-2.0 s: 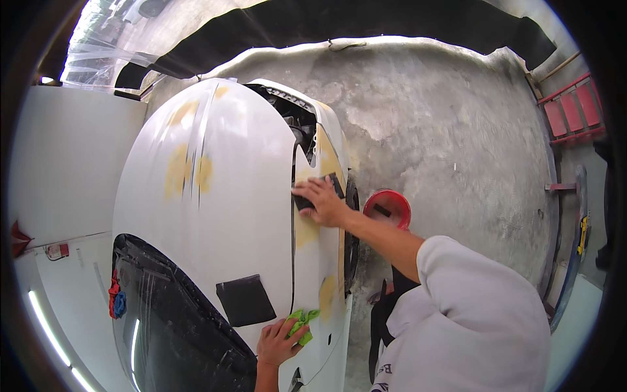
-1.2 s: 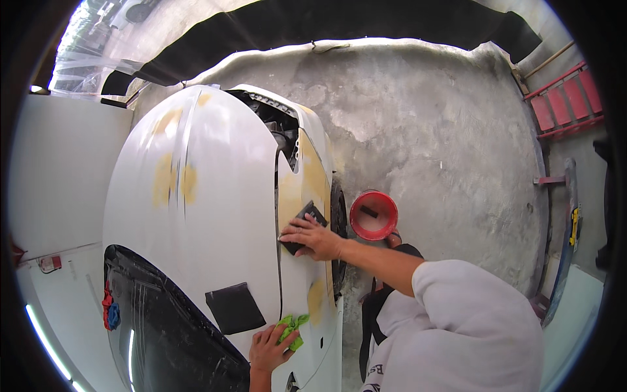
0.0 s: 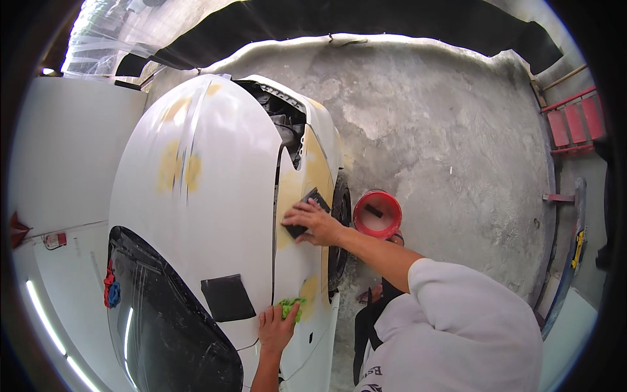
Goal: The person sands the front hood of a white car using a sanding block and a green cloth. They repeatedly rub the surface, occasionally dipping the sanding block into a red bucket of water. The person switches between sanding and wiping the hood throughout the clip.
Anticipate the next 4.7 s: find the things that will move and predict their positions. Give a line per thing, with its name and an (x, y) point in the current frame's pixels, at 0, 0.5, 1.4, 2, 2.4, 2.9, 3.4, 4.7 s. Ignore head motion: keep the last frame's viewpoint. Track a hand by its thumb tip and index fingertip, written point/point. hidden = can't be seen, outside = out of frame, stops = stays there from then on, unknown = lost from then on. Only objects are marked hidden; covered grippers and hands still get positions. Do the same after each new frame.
black sanding block: (306, 214) (455, 193) (297, 206) (296, 199) (301, 187) (300, 237) (299, 204) (299, 234)
green cloth: (291, 309) (295, 195) (280, 209) (268, 240) (292, 288) (293, 284) (290, 302) hidden
left hand: (289, 320)/(296, 306) (307, 204)/(304, 183) (287, 207)/(282, 215) (274, 231)/(272, 240) (300, 300)/(299, 288) (294, 294)/(291, 283) (290, 316)/(292, 299) unknown
right hand: (295, 232)/(285, 211) (447, 187)/(454, 178) (286, 205)/(301, 194) (287, 201)/(298, 190) (291, 194)/(302, 185) (287, 229)/(294, 211) (290, 218)/(299, 199) (289, 230)/(300, 209)

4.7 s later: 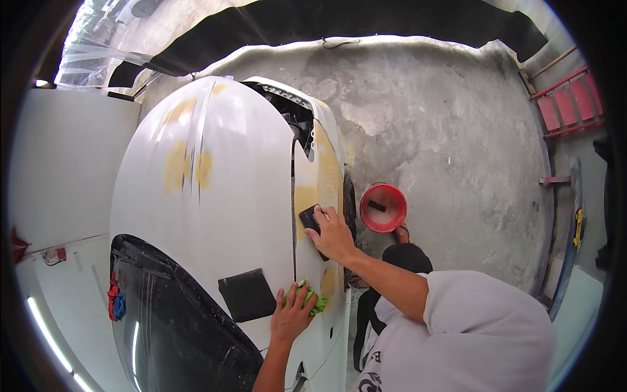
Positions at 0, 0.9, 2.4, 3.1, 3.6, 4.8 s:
black sanding block: (315, 225) (318, 201) (325, 198) (319, 190) (316, 192) (323, 192)
right hand: (305, 222)/(314, 201) (308, 214)/(320, 192) (316, 199)/(324, 181) (313, 195)/(322, 183) (313, 200)/(319, 186) (327, 223)/(310, 207)

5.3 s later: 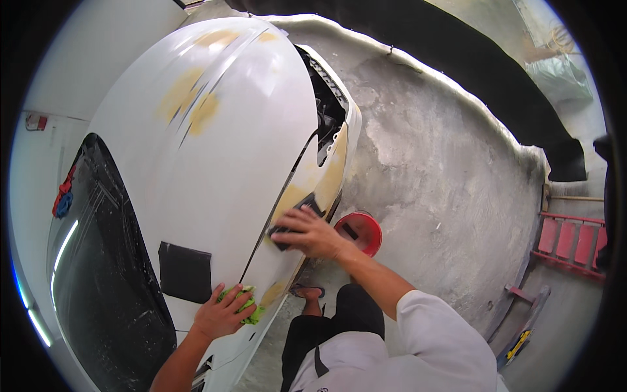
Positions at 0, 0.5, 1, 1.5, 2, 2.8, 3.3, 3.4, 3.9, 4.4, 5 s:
black sanding block: (296, 221) (301, 220) (294, 225) (296, 221) (295, 210) (287, 229) (309, 207) (306, 227) (329, 226) (316, 227) (290, 230)
green cloth: (244, 305) (242, 310) (242, 308) (246, 307) (244, 304) (250, 302) (258, 297) (261, 300) (264, 297) (267, 302) (258, 301)
left hand: (242, 318)/(252, 306) (239, 322)/(248, 311) (235, 320)/(248, 309) (237, 320)/(250, 308) (238, 318)/(250, 306) (248, 315)/(257, 303) (255, 306)/(260, 297) (257, 307)/(262, 297) (263, 309)/(264, 298) (262, 308)/(267, 299) (255, 311)/(260, 299)
right hand: (293, 240)/(279, 226) (293, 244)/(277, 237) (287, 242)/(274, 227) (283, 231)/(280, 212) (278, 226)/(283, 205) (291, 195)/(307, 191) (308, 188)/(322, 188) (312, 191)/(324, 191) (331, 182)/(338, 187) (318, 190)/(330, 193) (288, 202)/(304, 200)

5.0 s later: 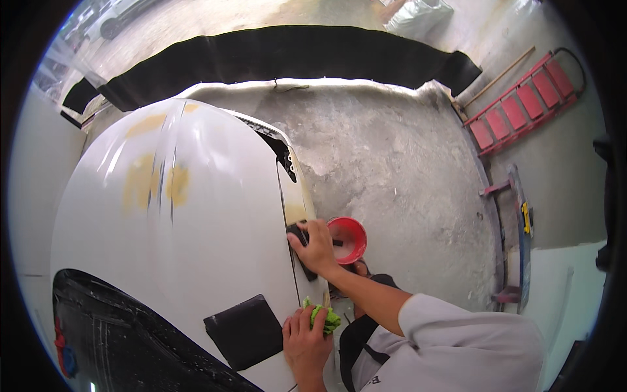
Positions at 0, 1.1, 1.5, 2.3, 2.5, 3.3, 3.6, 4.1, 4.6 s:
black sanding block: (302, 247) (294, 223) (295, 233) (297, 230) (296, 221) (300, 245) (300, 243) (305, 252) (299, 239)
green cloth: (322, 317) (316, 320) (315, 320) (314, 321) (314, 321) (312, 322) (312, 323) (311, 324) (300, 320)
left hand: (326, 330)/(324, 312) (317, 331)/(317, 313) (317, 331)/(317, 313) (316, 333)/(315, 315) (316, 333)/(315, 315) (314, 332)/(313, 315) (313, 332)/(313, 316) (312, 334)/(311, 317) (301, 331)/(302, 313)

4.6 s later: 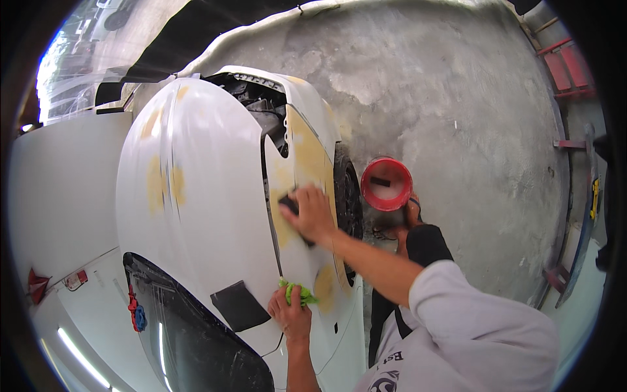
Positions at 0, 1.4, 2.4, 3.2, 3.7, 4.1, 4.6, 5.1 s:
black sanding block: (296, 218) (381, 206) (303, 184) (303, 203) (311, 237) (299, 178) (526, 190) (464, 190)
green cloth: (297, 293) (307, 257) (279, 224) (285, 277) (284, 277) (285, 275) (291, 176) (324, 287)
left hand: (298, 301)/(297, 288) (314, 277)/(318, 259) (294, 215)/(285, 216) (294, 284)/(296, 278) (294, 284)/(296, 276) (292, 281)/(293, 273) (315, 171)/(311, 157) (343, 249)/(326, 248)
right hand: (281, 211)/(292, 198) (371, 191)/(371, 186) (297, 209)/(304, 186) (292, 206)/(297, 186) (298, 229)/(298, 207) (289, 182)/(296, 161) (522, 171)/(528, 165) (525, 218)/(531, 215)

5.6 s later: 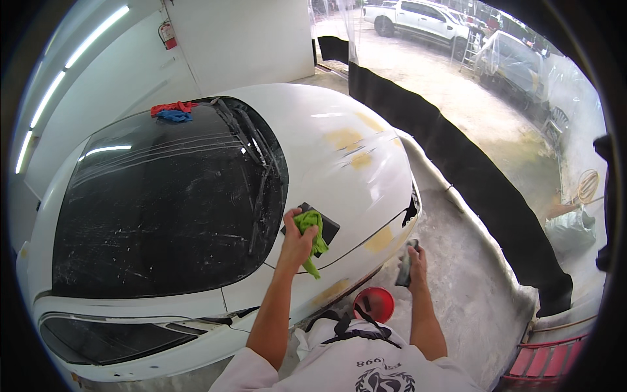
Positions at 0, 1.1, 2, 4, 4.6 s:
black sanding block: (407, 264) (416, 311) (396, 304) (401, 296) (408, 300)
green cloth: (311, 235) (305, 209) stops
folded black sandpaper: (324, 226) (318, 220) (309, 218) (319, 213) (320, 218)
black sandpaper sheet: hidden hidden hidden (414, 251) (380, 257)
left hand: (315, 223)/(308, 216) (315, 231)/(315, 224) (290, 210)/(290, 213) (304, 235)/(307, 221) (364, 250)/(390, 248)
right hand: (411, 250)/(411, 247) (436, 299)/(434, 304) (414, 288)/(406, 298) (426, 261)/(409, 256) (399, 288)/(405, 273)

